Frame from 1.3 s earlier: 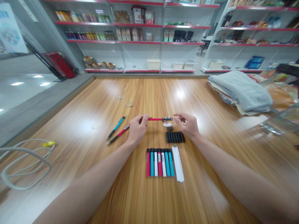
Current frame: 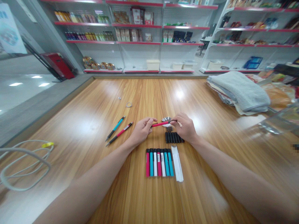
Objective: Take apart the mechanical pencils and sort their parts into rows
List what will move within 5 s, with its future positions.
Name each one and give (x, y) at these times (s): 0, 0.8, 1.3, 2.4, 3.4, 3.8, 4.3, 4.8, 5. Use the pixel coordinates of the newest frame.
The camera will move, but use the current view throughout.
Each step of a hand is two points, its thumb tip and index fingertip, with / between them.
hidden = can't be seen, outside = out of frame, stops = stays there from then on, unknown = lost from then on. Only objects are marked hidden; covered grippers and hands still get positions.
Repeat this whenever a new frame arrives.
red pencil barrel: (160, 124) (161, 124) (164, 124) (163, 124) (158, 130) (157, 130) (156, 131) stops
black pencil grip: hidden hidden (151, 126) (148, 127) (165, 128) (166, 128) (165, 128) (167, 127) (169, 127)
left hand: (154, 120)/(157, 122) (153, 123)/(152, 130) (159, 126)/(157, 129) (155, 124)/(152, 132) (162, 132)/(164, 129) (163, 133)/(162, 131) (162, 132)/(161, 131) (161, 131)/(157, 132) (161, 132)/(155, 134)
right hand: (172, 122)/(172, 123) (172, 123)/(172, 126) (173, 121)/(178, 128) (175, 122)/(174, 128) (170, 129)/(171, 131) (170, 130)/(169, 129) (168, 129)/(169, 129) (171, 127)/(171, 126) (172, 128)/(169, 127)

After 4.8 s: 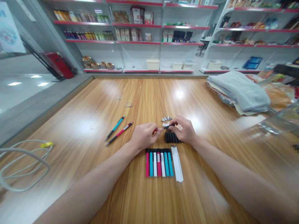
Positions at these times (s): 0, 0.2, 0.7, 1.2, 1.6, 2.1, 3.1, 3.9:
black pencil grip: (167, 127) (169, 127) (185, 129) (184, 129) (183, 129) (183, 131) (184, 137) (184, 137)
right hand: (171, 127)/(171, 126) (172, 128)/(169, 127) (185, 127)/(186, 126) (187, 135)/(182, 131) (188, 136)/(181, 131) (187, 136)/(181, 132) (180, 120)/(180, 122) (169, 132)/(168, 133)

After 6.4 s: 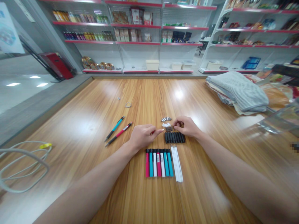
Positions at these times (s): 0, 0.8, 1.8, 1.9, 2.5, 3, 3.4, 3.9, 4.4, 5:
thin white refill tube: (161, 130) (160, 129) (166, 123) (169, 122) (193, 162) (185, 163) (185, 164) (185, 163) (183, 162) (181, 164)
left hand: (161, 132)/(151, 136) (159, 131)/(152, 134) (157, 129)/(156, 130) (158, 129)/(157, 130) (156, 128)/(154, 131) (155, 127)/(152, 132) stops
right hand: (176, 127)/(174, 127) (173, 126)/(172, 123) (177, 120)/(177, 122) (179, 119)/(179, 121) (191, 146)/(193, 147) (188, 157)/(197, 159) (184, 158)/(197, 160) (186, 163)/(196, 163) (183, 163)/(196, 164) (182, 164)/(196, 164)

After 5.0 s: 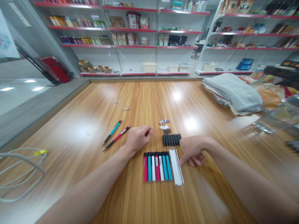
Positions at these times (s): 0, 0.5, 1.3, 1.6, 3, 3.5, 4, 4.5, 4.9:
red pencil barrel: (147, 133) (147, 133) (147, 132) (145, 130) (159, 129) (163, 129) (165, 130) (167, 126) (173, 125)
left hand: (152, 130)/(148, 136) (152, 130)/(148, 136) (153, 130)/(149, 136) (151, 129)/(151, 129) (157, 131)/(159, 130) (158, 132)/(160, 134) (161, 135)/(162, 134) (159, 133)/(160, 136) (161, 135)/(160, 139)
right hand: (181, 167)/(194, 166) (180, 167)/(194, 166) (181, 166)/(194, 166) (190, 162)/(197, 162) (169, 132)/(164, 129) (170, 130)/(167, 128) (170, 131)/(164, 129) (173, 128)/(170, 126) (172, 127)/(170, 126)

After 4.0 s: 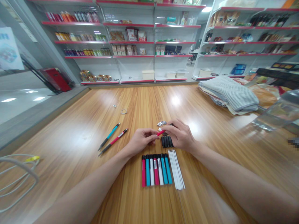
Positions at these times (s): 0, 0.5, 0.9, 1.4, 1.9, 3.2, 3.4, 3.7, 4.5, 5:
red pencil barrel: (164, 131) (165, 127) (171, 125) (172, 127) (174, 129) stops
left hand: (159, 137)/(160, 135) (158, 134)/(159, 138) (159, 136)/(159, 140) (160, 137)/(159, 142) (153, 133)/(153, 134) (154, 132)/(152, 140) (154, 132)/(153, 139) (155, 134)/(156, 135) (156, 135)/(158, 132) (157, 137)/(159, 131)
right hand: (168, 132)/(162, 130) (171, 128)/(168, 126) (170, 127)/(168, 126) (165, 136)/(161, 135) (169, 128)/(167, 126) (169, 127)/(169, 126) stops

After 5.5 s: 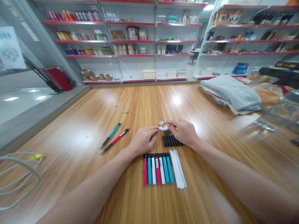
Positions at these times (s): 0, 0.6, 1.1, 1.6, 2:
right hand: (172, 126)/(169, 123) (171, 127)/(168, 124) (172, 124)/(169, 122) (176, 122)/(173, 116) (175, 119)/(174, 119)

